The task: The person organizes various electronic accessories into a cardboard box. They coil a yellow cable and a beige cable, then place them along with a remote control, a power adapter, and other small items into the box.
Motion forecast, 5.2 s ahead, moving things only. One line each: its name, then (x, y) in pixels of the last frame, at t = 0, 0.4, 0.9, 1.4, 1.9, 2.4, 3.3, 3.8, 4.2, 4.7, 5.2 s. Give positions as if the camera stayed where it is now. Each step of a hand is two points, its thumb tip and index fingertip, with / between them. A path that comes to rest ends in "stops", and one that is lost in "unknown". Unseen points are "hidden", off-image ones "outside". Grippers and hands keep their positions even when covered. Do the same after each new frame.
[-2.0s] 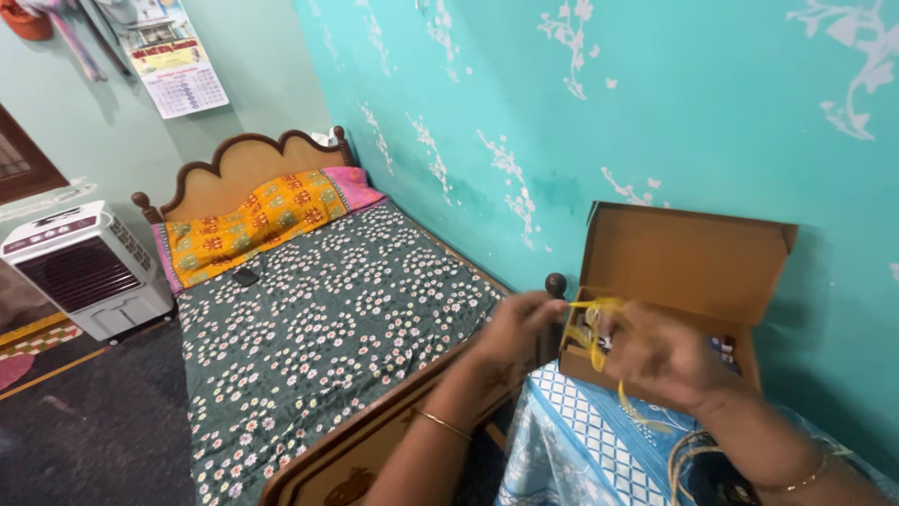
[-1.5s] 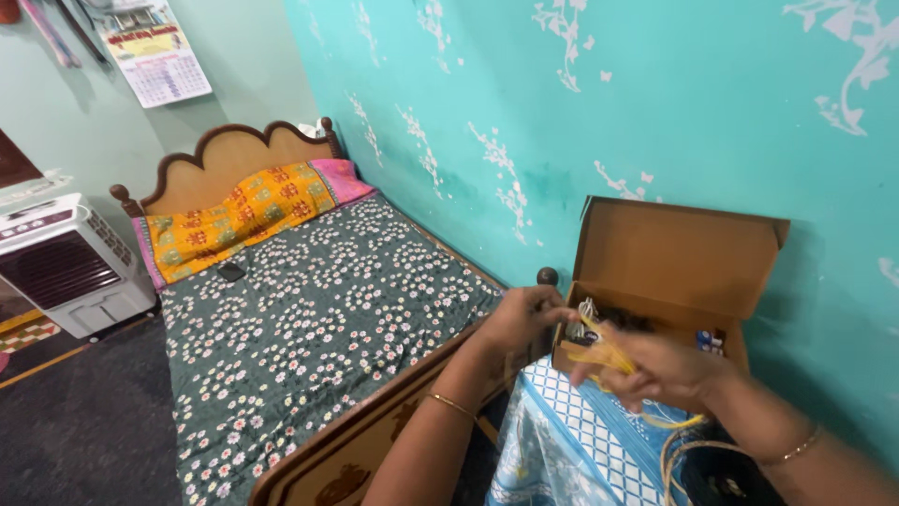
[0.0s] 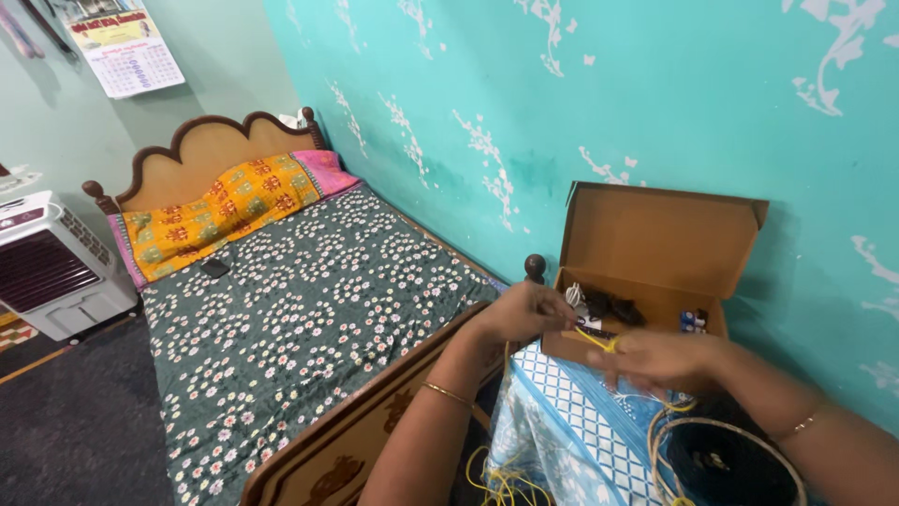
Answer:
yellow cable: (607, 343) (657, 263) (641, 282) (634, 255) (716, 245) (721, 244) (672, 224) (643, 298) (825, 249) (655, 226) (683, 248)
left hand: (567, 326)/(573, 319) (587, 314)/(592, 316) (571, 316)/(567, 311) (578, 310)/(571, 323) (530, 339)/(538, 333) (439, 320)/(430, 317) (588, 331)/(591, 330) (556, 324)/(566, 305) (407, 335)/(404, 338) (569, 315)/(599, 368) (504, 325)/(532, 356)
right hand: (594, 354)/(598, 359) (635, 264)/(624, 303) (602, 302)/(623, 322) (605, 252)/(605, 286) (775, 221)/(788, 237) (792, 185)/(785, 206) (702, 214)/(660, 220) (682, 249)/(676, 281) (884, 217)/(877, 222) (691, 192)/(668, 192) (727, 219)/(710, 224)

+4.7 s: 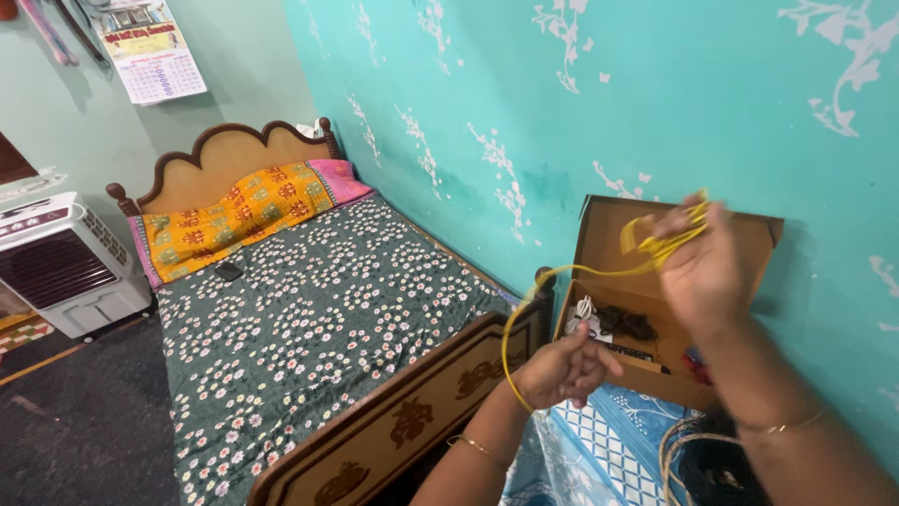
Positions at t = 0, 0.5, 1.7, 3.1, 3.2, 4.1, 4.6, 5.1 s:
yellow cable: (671, 239) (699, 262) (639, 279) (684, 313) (729, 293) (639, 296) (646, 302) (652, 369)
left hand: (584, 325)/(614, 379) (517, 334)/(545, 366) (573, 357)/(573, 355) (564, 341)/(567, 359) (528, 323)/(536, 338) (621, 325)/(638, 323) (640, 297)/(653, 280) (594, 330)/(591, 333)
right hand: (708, 206)/(685, 206) (744, 234)/(727, 238) (599, 284)/(603, 299) (729, 273)/(730, 300) (787, 258)/(782, 281) (659, 253)/(638, 269) (668, 263)/(647, 268) (652, 327)/(632, 355)

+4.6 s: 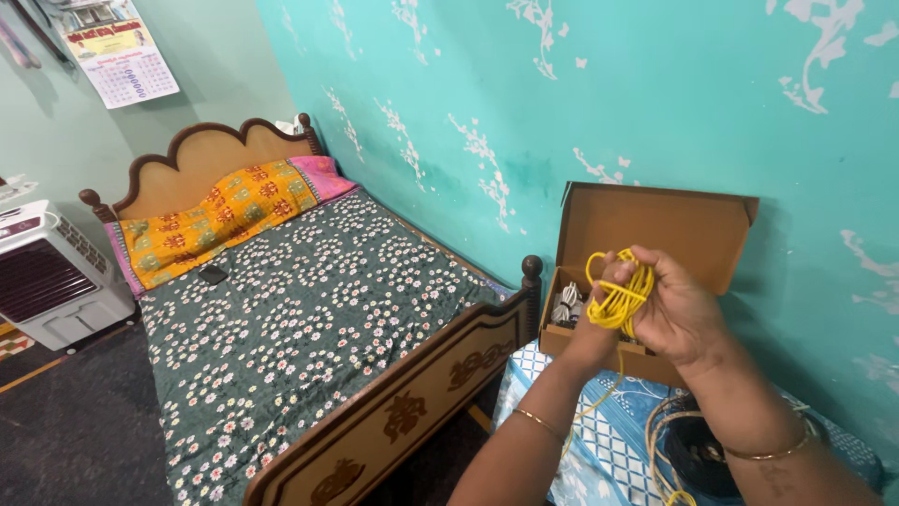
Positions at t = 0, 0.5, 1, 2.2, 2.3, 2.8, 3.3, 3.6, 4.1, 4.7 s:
yellow cable: (621, 292) (630, 357) (620, 358) (595, 320) (595, 322) (567, 276) (600, 273) (617, 272) (634, 287) (657, 304)
left hand: (615, 287)/(628, 270) (573, 322)/(570, 325) (556, 323)/(558, 321) (598, 336)/(604, 309) (600, 337)/(607, 313) (556, 267)/(555, 273) (605, 270)/(594, 272) (614, 271)/(607, 275) (630, 291)/(629, 281) (660, 300)/(644, 293)
right hand: (640, 252)/(620, 258) (628, 316)/(611, 344) (612, 316)/(598, 368) (615, 306)/(612, 334) (615, 305)/(612, 331) (579, 324)/(603, 302) (615, 283)/(625, 267) (616, 287)/(630, 279) (644, 294)/(661, 282) (673, 319)/(660, 298)

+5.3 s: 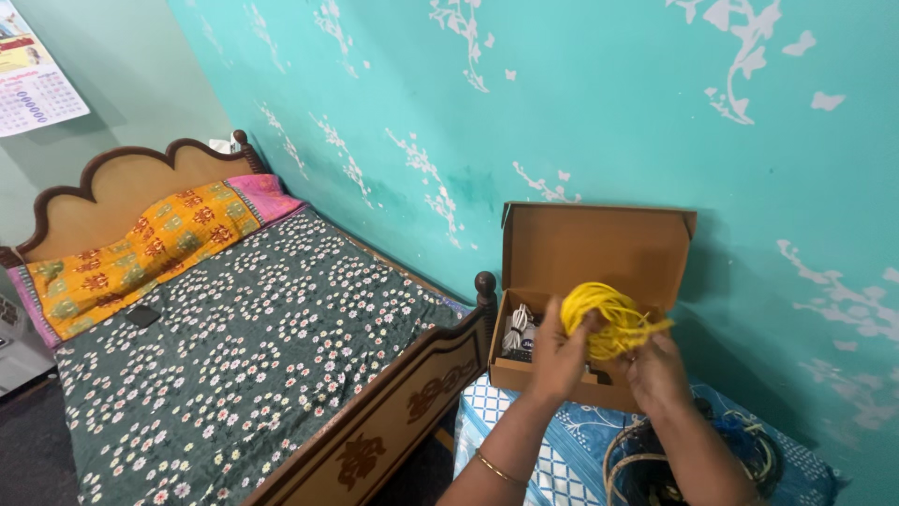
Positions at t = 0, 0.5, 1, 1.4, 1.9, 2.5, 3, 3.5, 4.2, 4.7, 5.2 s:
yellow cable: (604, 319) (570, 303) (610, 310) (603, 312) (591, 319) (597, 337) (560, 309) (575, 334) (595, 324) (600, 334) (594, 342)
left hand: (597, 314)/(593, 313) (554, 295)/(553, 300) (589, 313)/(596, 317) (614, 337)/(598, 309) (592, 316)/(590, 301) (593, 320)/(596, 318) (538, 301)/(554, 300) (564, 317)/(566, 334) (586, 315)/(584, 319) (577, 356)/(578, 334) (592, 364)/(575, 332)
right hand: (636, 324)/(632, 306) (574, 395)/(585, 381) (606, 332)/(618, 327) (615, 334)/(613, 325) (613, 341)/(601, 317) (611, 343)/(603, 324) (588, 347)/(578, 338) (588, 381)/(606, 356) (614, 348)/(602, 328) (613, 358)/(602, 341) (608, 368)/(595, 343)

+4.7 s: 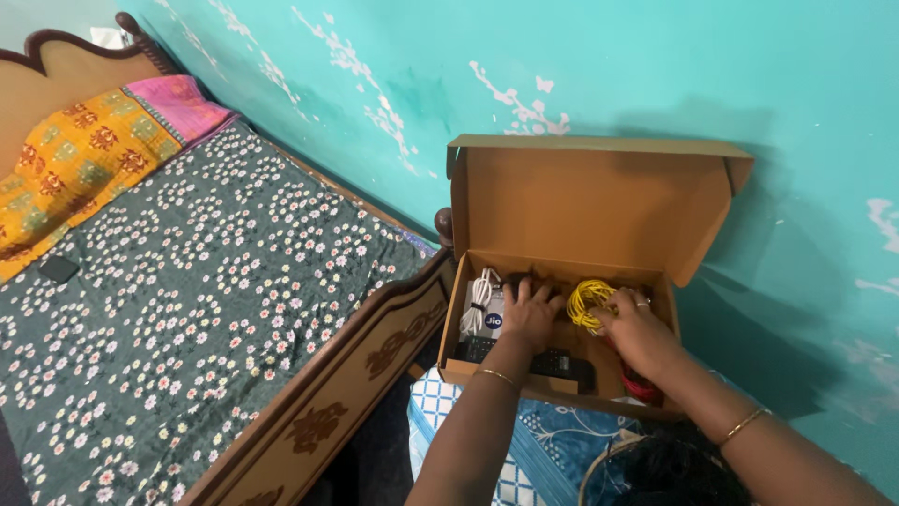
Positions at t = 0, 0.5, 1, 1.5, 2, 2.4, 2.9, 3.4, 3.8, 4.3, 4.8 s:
beige cable: (604, 461) (604, 461) (604, 461) outside outside outside outside outside outside outside outside
coiled black cable: hidden hidden hidden outside outside outside (637, 454) (552, 474) (536, 459) (527, 479) (527, 479)
left hand: (560, 330)/(563, 300) (578, 344)/(559, 299) (596, 368)/(586, 320) (626, 483)/(621, 453) (614, 431)/(592, 423) (638, 505)/(586, 433) (592, 423)/(581, 399) (560, 494)/(548, 451) (605, 478)/(580, 439) (676, 501)/(688, 476) (632, 477)/(652, 458)
right hand: (605, 335)/(593, 312) (597, 343)/(583, 312) (652, 345)/(654, 325) outside outside outside outside outside outside outside/(836, 457) (753, 447)/(805, 412)

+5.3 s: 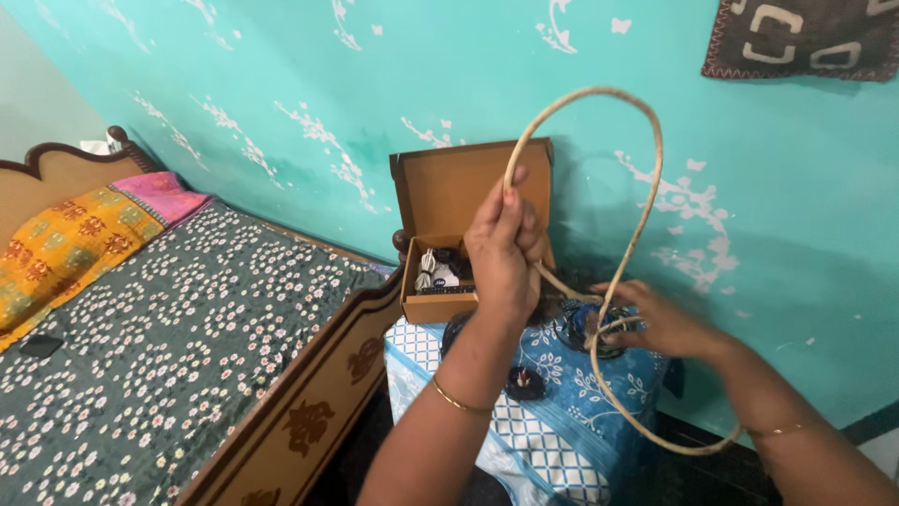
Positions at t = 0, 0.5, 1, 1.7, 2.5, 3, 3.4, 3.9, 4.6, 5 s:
beige cable: (611, 281) (601, 301) (601, 293) (399, 336) outside (242, 480) (288, 386) (253, 428) (304, 383) (215, 456)
left hand: (512, 195)/(521, 172) (553, 216)/(567, 197) (498, 232)/(506, 209) (299, 387)/(334, 411) outside outside/(182, 496) (251, 423)/(264, 393) (226, 411)/(249, 409) (236, 456)/(238, 455) (240, 465)/(242, 434)
right hand: (611, 336)/(595, 291) (589, 325)/(582, 312) (610, 274)/(596, 265) (438, 269)/(423, 270) (245, 410)/(265, 404) (269, 360)/(256, 380) (362, 356)/(341, 359) (318, 448)/(325, 443) (319, 361)/(345, 376) (246, 434)/(226, 426)

